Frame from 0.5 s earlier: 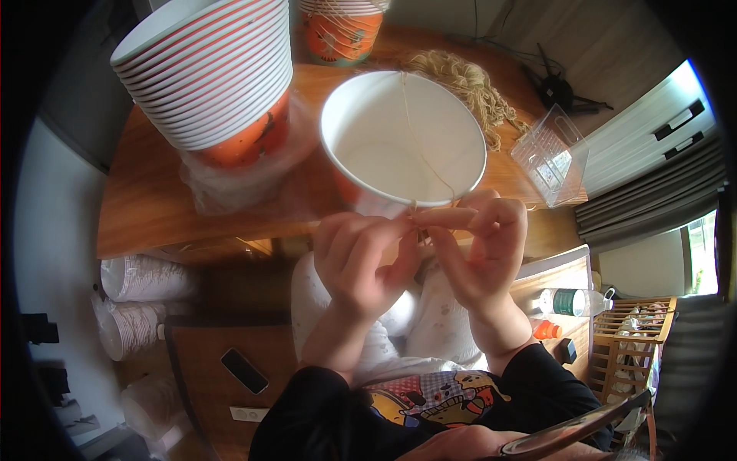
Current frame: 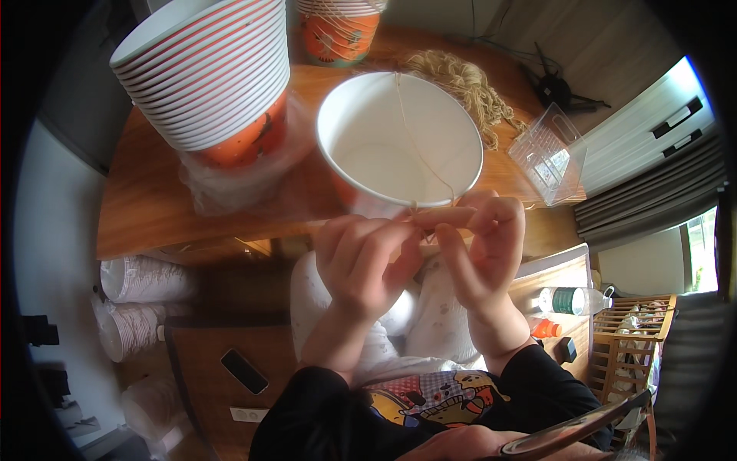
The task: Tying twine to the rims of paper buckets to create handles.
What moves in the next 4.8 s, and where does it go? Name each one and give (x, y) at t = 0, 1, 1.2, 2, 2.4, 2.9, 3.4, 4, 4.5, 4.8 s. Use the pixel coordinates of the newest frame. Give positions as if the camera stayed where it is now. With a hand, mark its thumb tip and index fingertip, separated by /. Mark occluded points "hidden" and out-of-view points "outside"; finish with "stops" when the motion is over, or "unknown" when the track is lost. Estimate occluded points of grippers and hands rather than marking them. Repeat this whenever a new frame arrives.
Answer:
orange paper bucket with white interior: (398, 144) (399, 145) (397, 143) (402, 138) (400, 139) (406, 138) (402, 138) (400, 139) (386, 143) (378, 139)
length of tan twine: (449, 191) (453, 191) (454, 188) (457, 185) (455, 186) (452, 187) (457, 178) (460, 176) (427, 183) (416, 178)
left hand: (403, 234)/(403, 229) (400, 228)/(394, 219) (408, 228)/(407, 212) (416, 221)/(413, 215) (418, 223)/(413, 213) (419, 217)/(415, 208) (410, 224)/(412, 217) (414, 230)/(417, 225) (389, 230)/(389, 226) (382, 225)/(380, 227)
right hand: (427, 231)/(473, 223) (443, 221)/(472, 215) (436, 220)/(453, 215) (434, 216)/(459, 215) (430, 219)/(456, 217) (433, 216)/(458, 215) (423, 216)/(456, 215) (425, 207)/(469, 208) (603, 356)/(561, 352) (611, 399)/(605, 378)

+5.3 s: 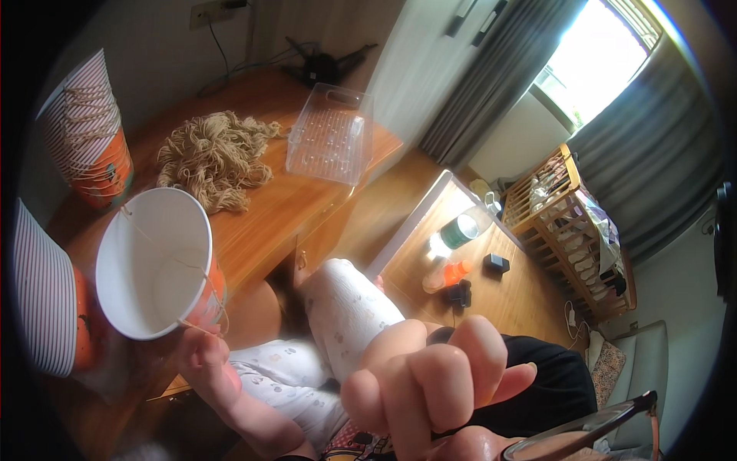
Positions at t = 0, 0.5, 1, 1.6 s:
length of tan twine: (207, 279) (208, 279) (206, 282) (226, 258)
left hand: (206, 339)/(213, 339) (205, 337)/(214, 338) (205, 339)/(211, 332) (226, 328)/(228, 320)
right hand: (560, 366)/(539, 359) (556, 350)/(533, 353) (504, 363)/(464, 372) (246, 324)/(232, 317)

